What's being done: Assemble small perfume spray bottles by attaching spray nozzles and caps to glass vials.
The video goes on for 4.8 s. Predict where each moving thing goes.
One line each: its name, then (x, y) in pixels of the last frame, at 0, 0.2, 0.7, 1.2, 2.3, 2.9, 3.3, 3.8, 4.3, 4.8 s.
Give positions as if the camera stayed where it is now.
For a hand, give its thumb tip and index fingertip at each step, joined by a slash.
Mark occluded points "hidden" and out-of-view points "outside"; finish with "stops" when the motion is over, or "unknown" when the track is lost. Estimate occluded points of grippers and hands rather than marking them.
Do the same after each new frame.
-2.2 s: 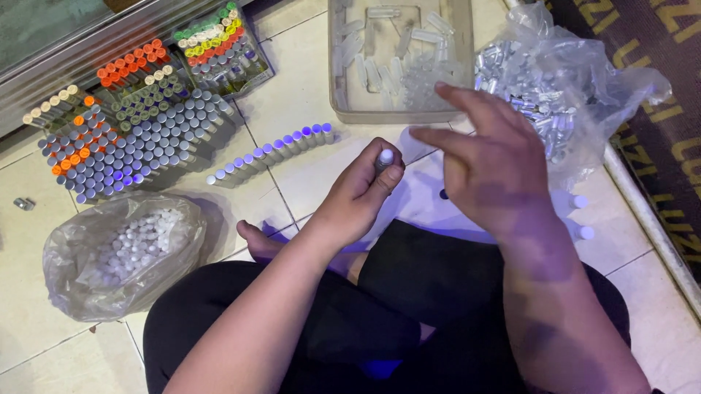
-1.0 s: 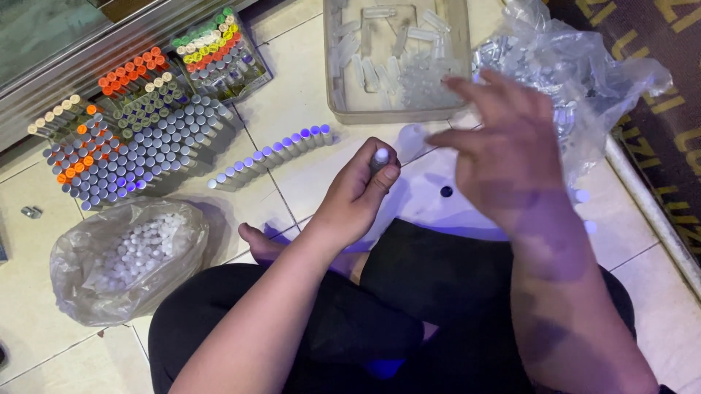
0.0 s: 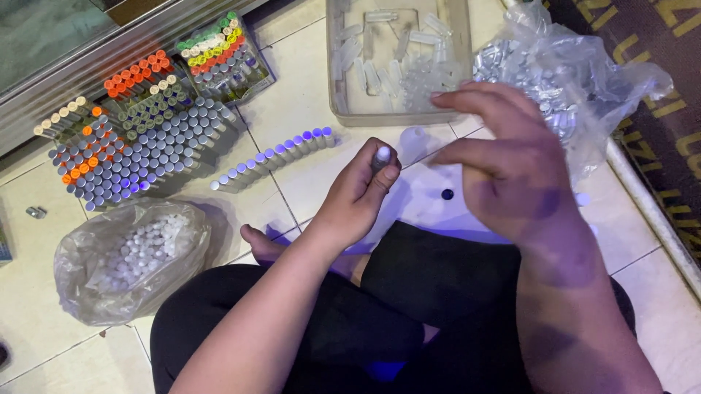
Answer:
left hand: (397, 165)/(392, 174) (398, 166)/(394, 173) (397, 166)/(391, 174) (397, 167)/(394, 169) (396, 173)/(392, 177) (387, 163)/(391, 161) (368, 147)/(382, 167) (409, 167)/(388, 169) (389, 166)/(386, 163) (383, 170)/(399, 168)
right hand: (478, 163)/(430, 161) (459, 160)/(404, 165) (457, 165)/(416, 146) (480, 151)/(427, 154) (468, 153)/(431, 148) (535, 112)/(531, 115) (516, 114)/(516, 103) (504, 113)/(511, 112) (522, 102)/(518, 110) (436, 135)/(423, 115)

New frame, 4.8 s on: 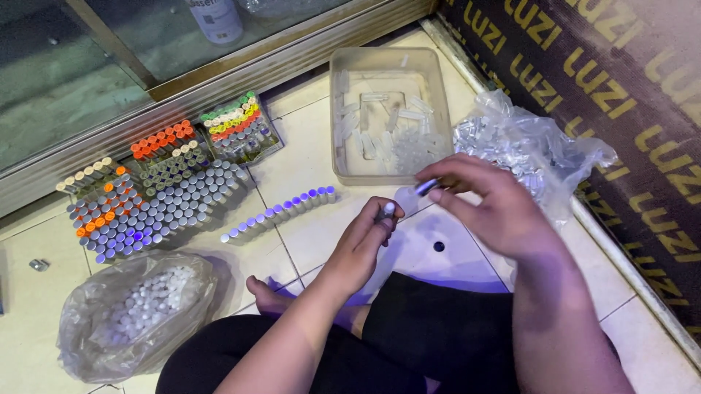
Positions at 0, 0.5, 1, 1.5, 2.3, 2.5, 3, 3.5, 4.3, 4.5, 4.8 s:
small glass vial with white tip: (384, 214) (387, 220) (389, 223) (390, 229) (388, 229) (388, 230) (385, 232) (382, 229) stops
shiny silver cap: (426, 187) (401, 206) (409, 210) (410, 216) (409, 217) (410, 219) (408, 218) (404, 215) stops
left hand: (387, 221)/(400, 219) (399, 218)/(400, 209) (405, 223)/(401, 213) (406, 227)/(403, 220) (409, 229)/(403, 217) (410, 231)/(403, 218) (406, 230)/(396, 223) (401, 228)/(388, 222) (411, 237)/(383, 213) (407, 239)/(384, 211) (401, 244)/(378, 205)
right hand: (431, 192)/(420, 177) (411, 206)/(399, 192) (419, 213)/(408, 192) (414, 212)/(423, 204) (418, 210)/(416, 211) (420, 206)/(409, 196) (418, 212)/(415, 209) (407, 213)/(410, 208) (398, 218)/(390, 210) stops

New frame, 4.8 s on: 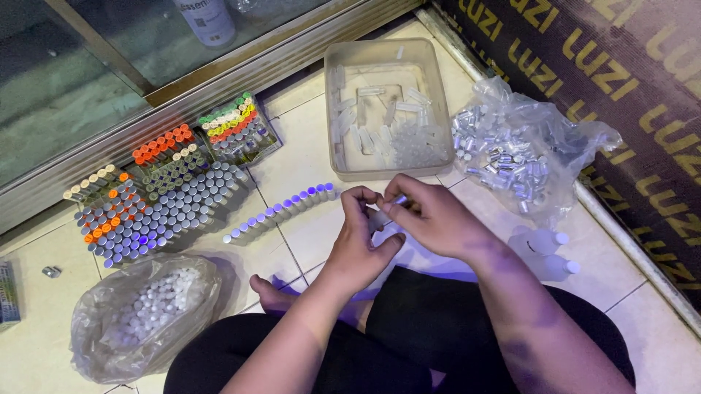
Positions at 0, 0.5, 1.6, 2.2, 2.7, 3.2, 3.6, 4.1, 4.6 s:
small glass vial with white tip: (379, 219) (357, 238) (386, 223) (377, 216) (441, 182) (366, 247) (421, 209) (417, 215) (412, 221)
shiny silver cap: (400, 202) (383, 230) (412, 215) (443, 196) (472, 178) (385, 234) (453, 205) (447, 213) (441, 220)
left hand: (399, 236)/(375, 199) (300, 183)/(368, 177) (302, 179)/(368, 168) (307, 179)/(379, 177) (299, 177)/(370, 177) (300, 173)/(387, 171) (292, 178)/(369, 179) (282, 182)/(363, 174) (269, 177)/(346, 163)
right hand: (392, 207)/(388, 202) (377, 226)/(374, 226) (383, 226)/(375, 218) (414, 208)/(418, 206) (423, 199)/(422, 191) (377, 231)/(382, 229) (390, 234)/(391, 234) (367, 248)/(369, 241) (402, 211)/(405, 207)

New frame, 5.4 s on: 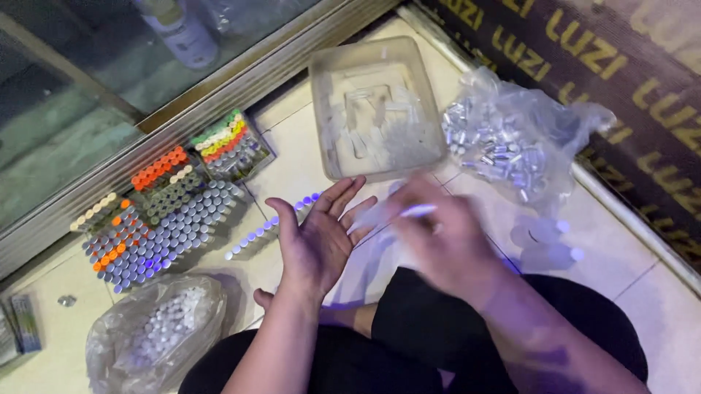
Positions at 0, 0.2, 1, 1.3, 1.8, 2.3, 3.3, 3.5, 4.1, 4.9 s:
small glass vial with white tip: (375, 218) hidden hidden hidden (377, 229) (348, 254) hidden hidden hidden (354, 234)
shiny silver cap: (416, 211) (424, 211) (457, 212) (466, 213) (409, 221) (370, 254) (417, 224) (375, 260) (382, 244) (379, 236)
left hand: (266, 200)/(352, 179) (276, 200)/(358, 180) (285, 192)/(370, 182) (290, 189)/(370, 184) (288, 194)/(367, 187) (285, 193)/(367, 186) (263, 193)/(346, 172) (258, 199)/(349, 174) (278, 198)/(366, 179) (287, 197)/(379, 182)
right hand: (390, 219)/(393, 217) (360, 244)/(361, 236) (408, 204)/(420, 201) (411, 206)/(421, 204) (391, 227)/(394, 216) (360, 251)/(366, 243) (374, 223)/(386, 231) (357, 239)/(375, 248) (369, 234)/(370, 224) (370, 238)/(370, 232)

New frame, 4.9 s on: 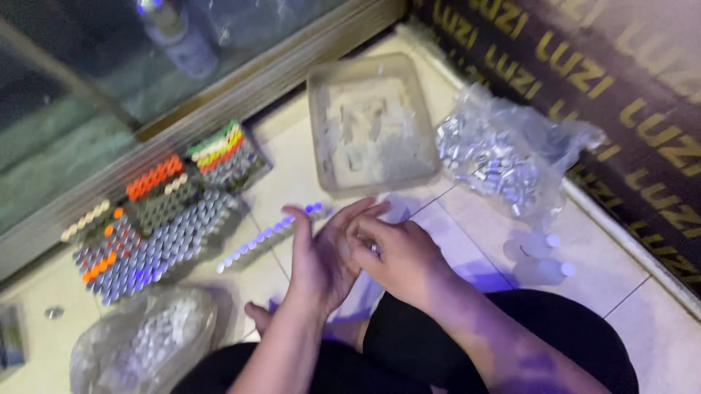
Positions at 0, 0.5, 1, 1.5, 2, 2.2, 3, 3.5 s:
small glass vial with white tip: (349, 247) (381, 234) (412, 221) (393, 220) (383, 226) (379, 228) (365, 238) (369, 241)
shiny silver cap: (373, 250) (408, 241) (443, 232) (425, 229) (404, 236) (383, 247) (391, 233) (396, 232)
left hand: (283, 210)/(374, 195) (286, 208)/(369, 200) (283, 208)/(382, 199) (272, 210)/(359, 191) (251, 210)/(327, 183) (251, 214)/(331, 184) (371, 231)/(385, 224) (375, 244)/(370, 233)
right hand: (365, 251)/(365, 246) (388, 213)/(404, 224) (387, 231)/(386, 238) (370, 243)/(378, 245) (367, 240)/(369, 241) (366, 234)/(374, 242) (386, 209)/(383, 224) (392, 229)/(383, 207)

